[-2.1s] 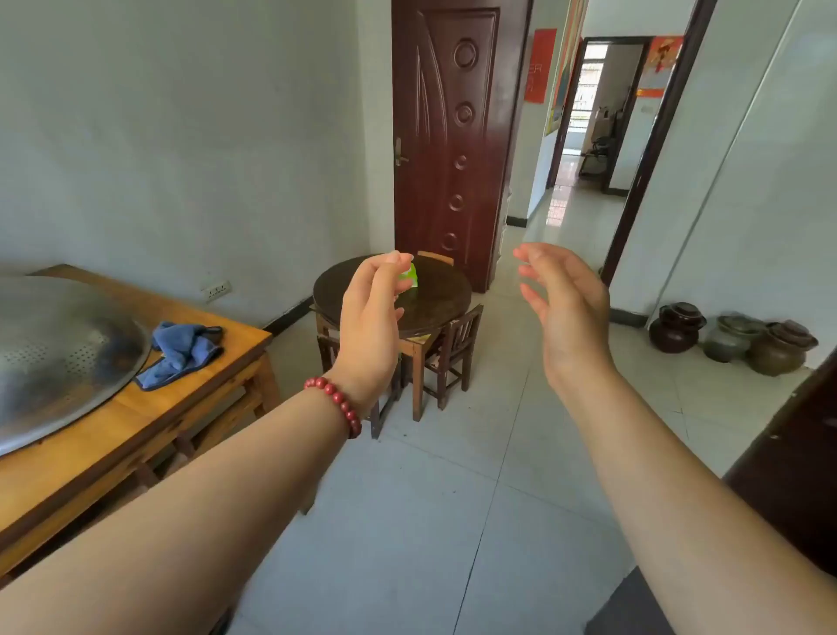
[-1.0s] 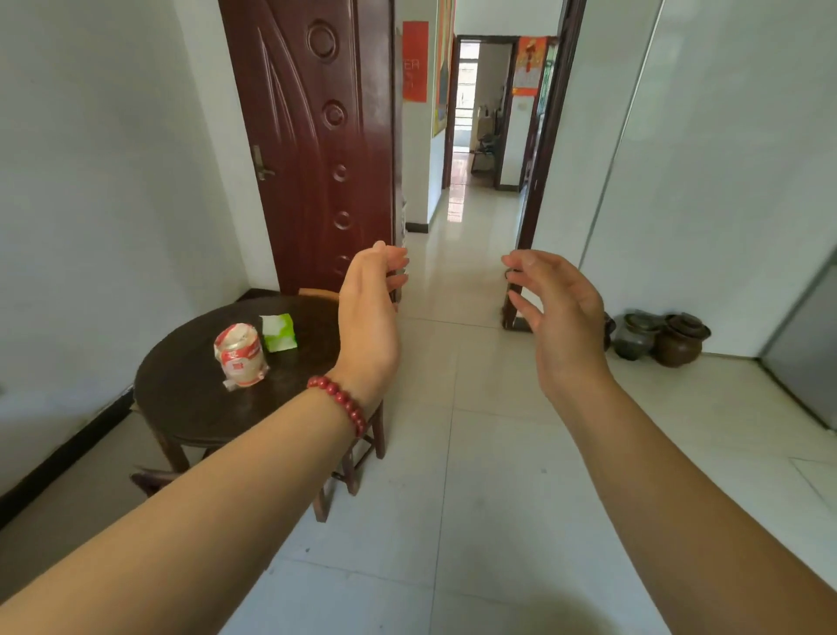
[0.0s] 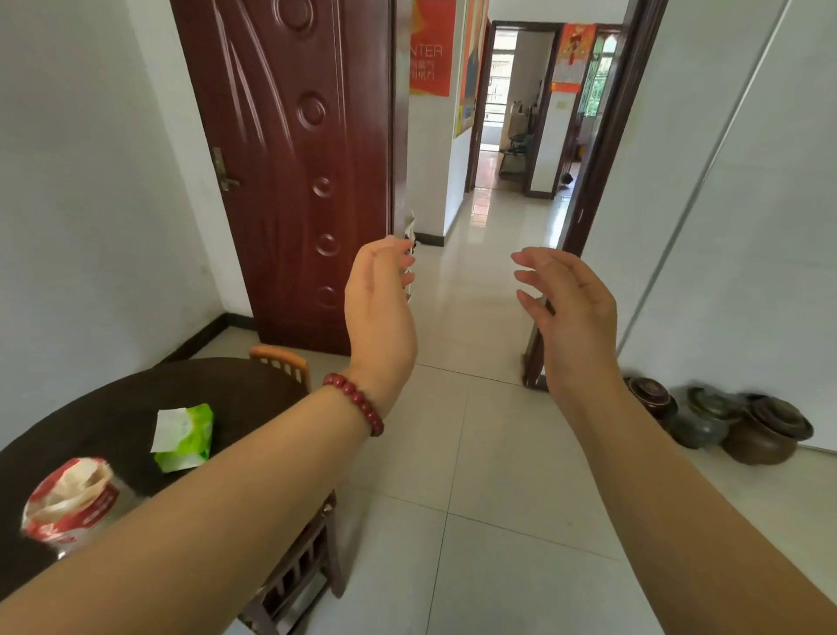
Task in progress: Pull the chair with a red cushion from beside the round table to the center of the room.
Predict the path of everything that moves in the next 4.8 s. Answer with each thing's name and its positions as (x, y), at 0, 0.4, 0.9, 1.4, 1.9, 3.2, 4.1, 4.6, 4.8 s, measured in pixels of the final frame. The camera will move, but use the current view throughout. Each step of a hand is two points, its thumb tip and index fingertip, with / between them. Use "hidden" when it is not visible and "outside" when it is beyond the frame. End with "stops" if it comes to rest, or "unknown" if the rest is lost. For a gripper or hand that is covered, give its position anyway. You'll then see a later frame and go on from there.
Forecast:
left hand: (392, 251)/(417, 246) (479, 201)/(493, 198) (475, 175)/(482, 177) (412, 149)/(416, 149) (356, 148)/(364, 145) (269, 167)/(258, 166) (257, 240)/(245, 243) (273, 293)/(262, 301) (285, 325)/(270, 327)
right hand: (532, 255)/(522, 251) (562, 200)/(556, 198) (539, 171)/(533, 169) (460, 140)/(454, 140) (398, 136)/(390, 137) (278, 150)/(270, 153) (244, 238)/(238, 235) (261, 295)/(258, 292) (267, 318)/(265, 319)

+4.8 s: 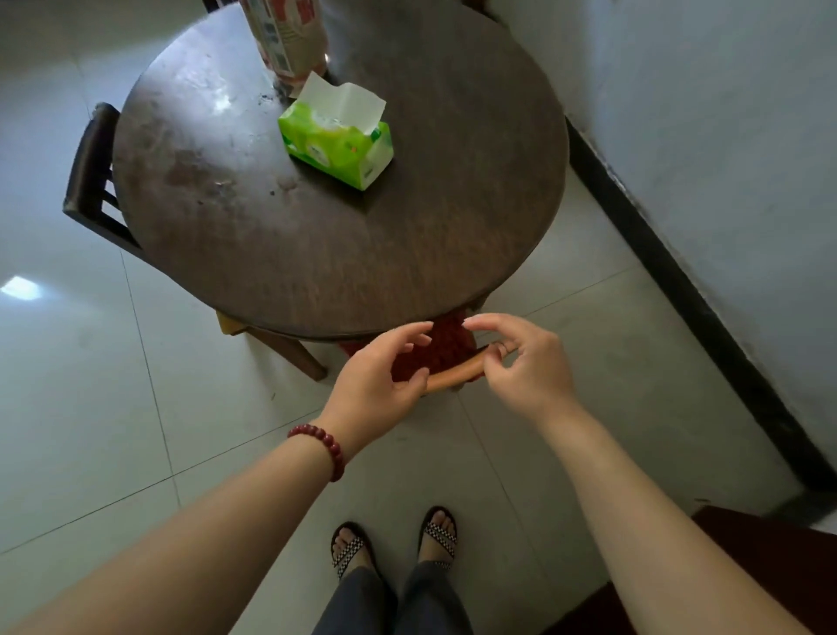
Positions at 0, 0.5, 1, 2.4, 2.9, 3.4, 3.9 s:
light wooden chair with red cushion: (441, 356) (423, 363) (421, 373) (381, 409) (308, 437) (189, 437) (79, 361)
left hand: (427, 370)/(431, 321) (415, 397)/(420, 365) (417, 400)/(420, 384) (310, 506)/(329, 491) (80, 620)/(91, 605) outside outside
right hand: (492, 349)/(463, 322) (468, 384)/(448, 356) (463, 381)/(440, 366) (388, 476)/(367, 464) (167, 568)/(143, 568) outside outside

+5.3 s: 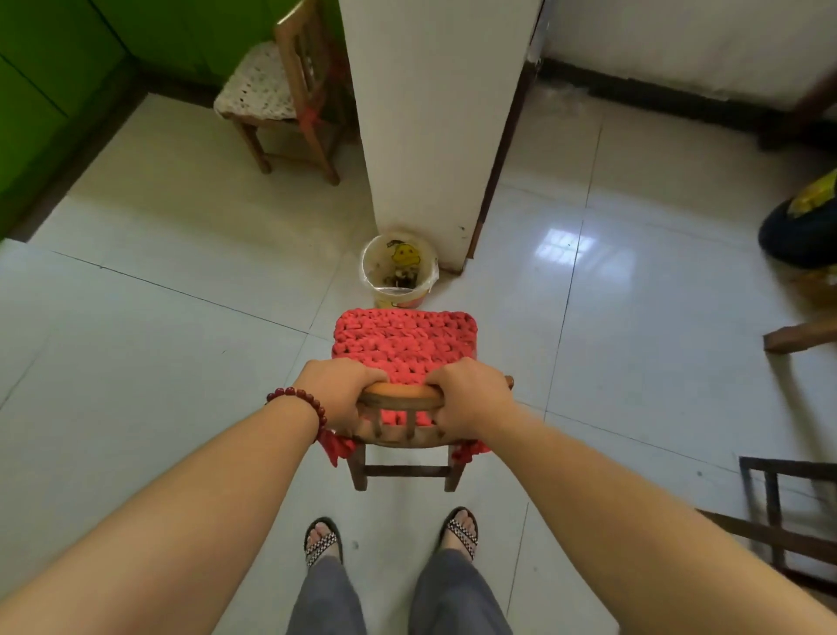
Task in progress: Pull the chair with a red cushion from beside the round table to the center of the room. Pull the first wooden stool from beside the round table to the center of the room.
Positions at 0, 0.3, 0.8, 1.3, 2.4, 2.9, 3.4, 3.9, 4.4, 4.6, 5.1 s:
light wooden chair with red cushion: (404, 380) (393, 370) (381, 371) (384, 379) (380, 396) (371, 409) stops
left hand: (367, 412)/(380, 398) (327, 399)/(345, 388) (291, 416)/(311, 395) (283, 422)/(304, 412) (274, 468)/(298, 453) (290, 443)/(304, 418) (392, 385)/(415, 357) outside outside outside outside
right hand: (438, 408)/(433, 407) (389, 400)/(380, 396) (347, 417)/(336, 407) (335, 440)/(333, 436) (321, 481)/(322, 465) (302, 448)/(325, 433) (413, 407)/(432, 395) outside outside outside outside

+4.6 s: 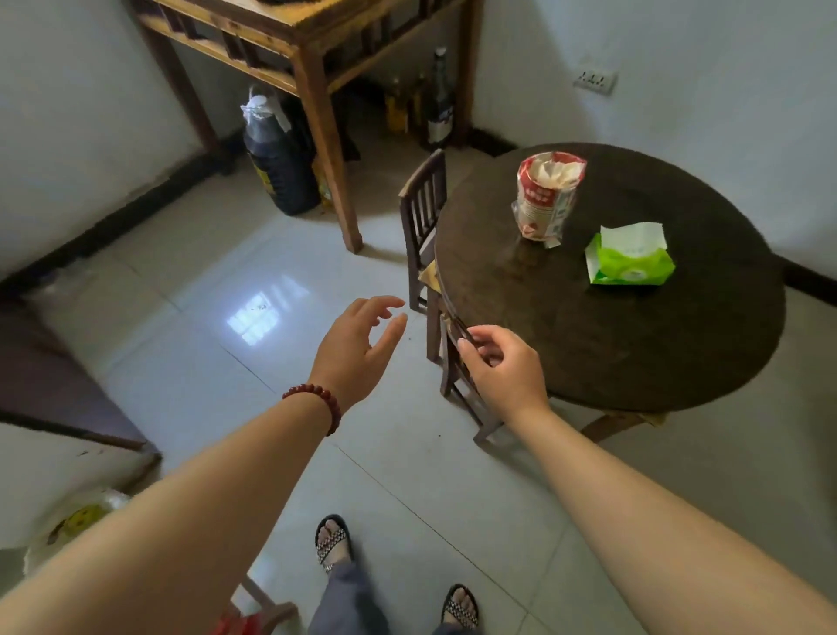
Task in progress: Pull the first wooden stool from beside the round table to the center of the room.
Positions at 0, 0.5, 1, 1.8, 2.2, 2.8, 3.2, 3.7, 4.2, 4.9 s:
dark wooden stool with large paint chips: (468, 380) (468, 380) (468, 380) (479, 391) (483, 399) (469, 393) (452, 394) (420, 382) (310, 356) (200, 426)
left hand: (402, 315)/(403, 300) (443, 263)/(452, 262) (457, 290)/(464, 291) (462, 352)/(472, 340) (462, 349)/(471, 347) (433, 360)/(442, 357) (405, 362)/(416, 355) (367, 363)/(377, 350) (230, 371)/(234, 362) (89, 461)/(89, 450)
right hand: (461, 337)/(464, 332) (486, 299)/(492, 298) (489, 329)/(496, 326) (467, 363)/(488, 361) (480, 379)/(485, 374) (456, 388)/(463, 378) (424, 390)/(437, 373) (397, 381)/(402, 365) (276, 375)/(265, 357) (143, 434)/(131, 430)

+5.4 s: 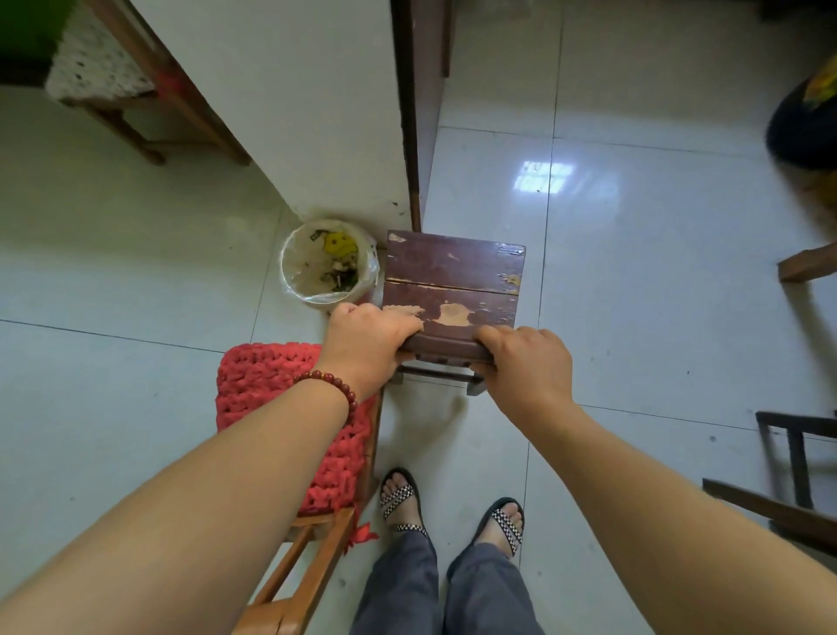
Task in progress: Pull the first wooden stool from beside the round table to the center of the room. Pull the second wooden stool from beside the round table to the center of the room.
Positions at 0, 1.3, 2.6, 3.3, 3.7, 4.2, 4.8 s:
dark wooden stool with large paint chips: (451, 301) (444, 306) (428, 306) stops
left hand: (412, 343)/(420, 321) (394, 368)/(407, 339) outside unknown
right hand: (477, 350)/(476, 339) (443, 378)/(450, 358) outside unknown

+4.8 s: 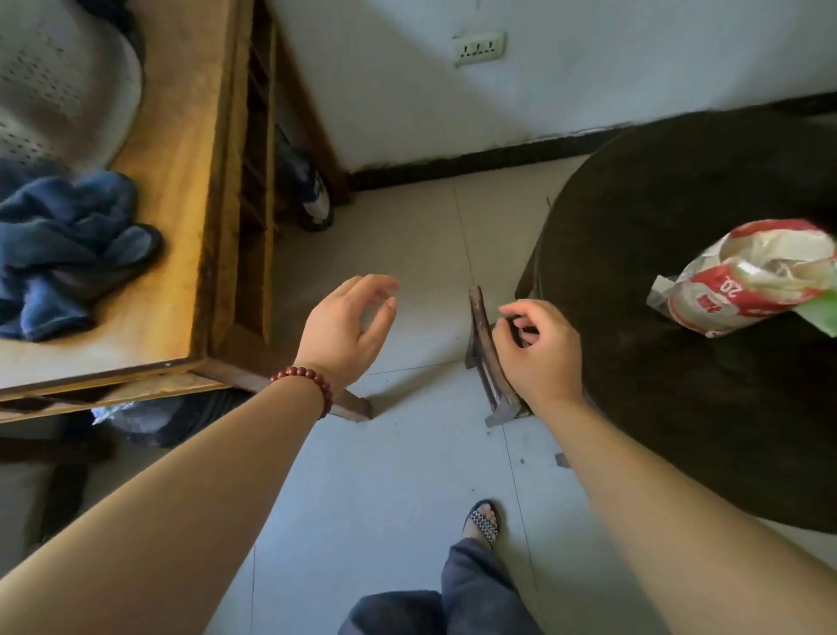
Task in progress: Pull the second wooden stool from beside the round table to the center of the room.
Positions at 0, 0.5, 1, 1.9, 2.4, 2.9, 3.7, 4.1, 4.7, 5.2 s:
dark wooden stool with worn backrest: (497, 360) (497, 360) (497, 360) (526, 369) (527, 372) (516, 401) (528, 480) (533, 542) outside outside
left hand: (389, 296)/(397, 284) (466, 259)/(486, 258) (470, 307)/(502, 307) (471, 331)/(502, 329) (471, 330)/(492, 336) (469, 361)/(486, 369) (496, 479)/(509, 490) (541, 596)/(553, 607) outside outside
right hand: (503, 323)/(500, 311) (531, 307)/(536, 299) (525, 353)/(535, 346) (488, 363)/(515, 358) (498, 372)/(503, 364) (481, 410)/(489, 404) (497, 544)/(504, 544) outside outside outside

